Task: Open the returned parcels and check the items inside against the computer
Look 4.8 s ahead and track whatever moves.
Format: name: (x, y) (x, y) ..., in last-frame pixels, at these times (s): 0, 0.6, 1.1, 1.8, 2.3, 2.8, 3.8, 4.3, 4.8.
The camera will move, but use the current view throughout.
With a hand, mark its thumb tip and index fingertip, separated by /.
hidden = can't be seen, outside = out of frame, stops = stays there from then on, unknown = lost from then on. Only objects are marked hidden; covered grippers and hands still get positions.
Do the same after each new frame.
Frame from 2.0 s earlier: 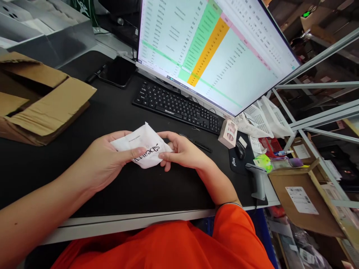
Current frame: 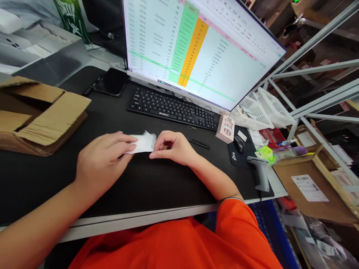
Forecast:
white beauty-logo pouch: (139, 143) (120, 154) (126, 158) (128, 172) (140, 169) (140, 174) (143, 182) (144, 174) (146, 171)
left hand: (136, 149)/(137, 154) (130, 173)/(136, 170) (126, 142)/(124, 140) (138, 156)/(128, 164) (141, 161)/(149, 159) (136, 169)/(135, 178) (141, 180)/(141, 189) (138, 189)/(144, 166) (143, 173)/(138, 176)
right hand: (143, 155)/(155, 154) (136, 157)/(135, 154) (129, 142)/(130, 146) (147, 167)/(152, 167) (153, 159)/(145, 160) (161, 173)/(161, 174) (154, 177)/(152, 180) (149, 171)/(159, 174) (158, 168)/(160, 166)

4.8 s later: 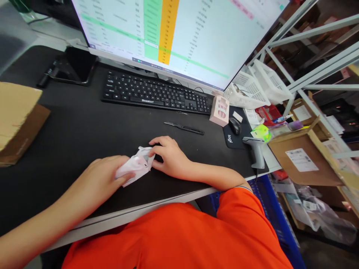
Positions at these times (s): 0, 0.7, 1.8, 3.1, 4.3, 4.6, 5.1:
white beauty-logo pouch: (135, 166) (134, 164) (128, 157) (171, 117) stops
bunch of small white sachets: hidden (154, 155) (148, 146) (148, 137) (145, 141) (145, 148) (144, 151)
left hand: (132, 169)/(128, 172) (138, 168)/(132, 163) (133, 161)/(126, 147) (142, 150)/(135, 128) (146, 149)/(142, 149) (146, 151)/(144, 150) (147, 151)/(145, 151)
right hand: (149, 161)/(150, 159) (158, 147)/(144, 148) (152, 144)/(154, 149) (155, 140)/(159, 148) (157, 145)/(161, 140) (153, 146)/(158, 144) (157, 150)/(151, 152)

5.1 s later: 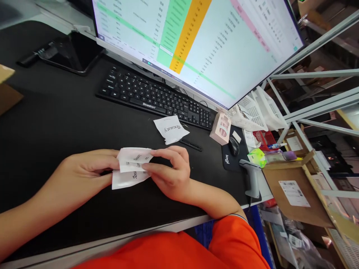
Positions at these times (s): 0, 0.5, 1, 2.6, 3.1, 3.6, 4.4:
white beauty-logo pouch: (171, 129) (171, 129) (171, 129) (148, 166) (144, 166) (139, 165) (138, 162)
bunch of small white sachets: (132, 167) (134, 170) (126, 173) (154, 140) (157, 138) (152, 148) (152, 145)
left hand: (137, 169)/(133, 167) (129, 170)/(129, 171) (129, 171)/(129, 167) (153, 145)/(150, 151) unknown
right hand: (149, 166)/(141, 167) (151, 163)/(146, 163) (132, 189)/(138, 170) (164, 144)/(157, 142) (160, 143)/(158, 141) (160, 150)/(154, 147) (158, 150)/(156, 145)

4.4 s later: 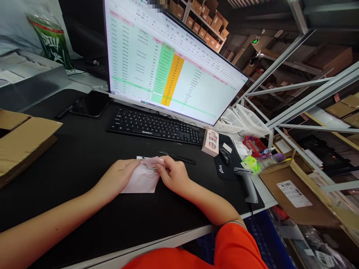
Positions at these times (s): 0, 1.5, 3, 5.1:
left hand: (145, 161)/(143, 173) (153, 167)/(150, 177) (138, 147)/(138, 138) unknown
right hand: (157, 165)/(155, 163) (156, 176)/(162, 178) (224, 149)/(228, 143) (207, 146)/(209, 136)

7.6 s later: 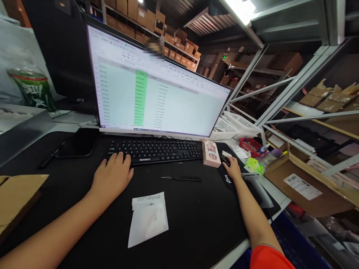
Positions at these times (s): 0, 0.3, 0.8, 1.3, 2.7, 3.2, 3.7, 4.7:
left hand: (129, 167)/(127, 156) (131, 166)/(128, 158) (132, 166)/(129, 156) (136, 167)/(135, 150) (136, 156)/(134, 152) (138, 157)/(136, 152) (140, 161)/(139, 153) (141, 160)/(132, 148)
right hand: (224, 162)/(224, 157) (224, 162)/(224, 157) (224, 162)/(224, 156) (224, 162)/(225, 156) (176, 160)/(173, 151) (148, 154)/(150, 153) (157, 152)/(158, 146) (163, 149)/(159, 143)

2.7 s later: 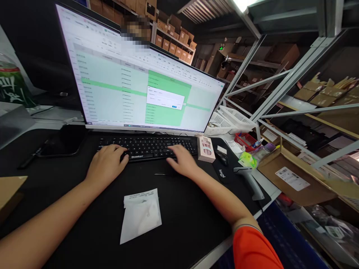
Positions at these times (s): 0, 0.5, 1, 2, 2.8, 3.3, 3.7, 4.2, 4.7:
left hand: (127, 154)/(125, 150) (129, 155)/(128, 150) (132, 159)/(130, 151) (133, 159)/(123, 146) (137, 162)/(133, 149) (132, 157)/(131, 151) stops
right hand: (169, 157)/(166, 148) (140, 152)/(143, 150) (149, 150)/(151, 144) (156, 146)/(151, 140) (151, 150)/(145, 142) (142, 154)/(141, 151) (141, 154)/(141, 149) (144, 152)/(141, 148) (136, 152)/(137, 146)

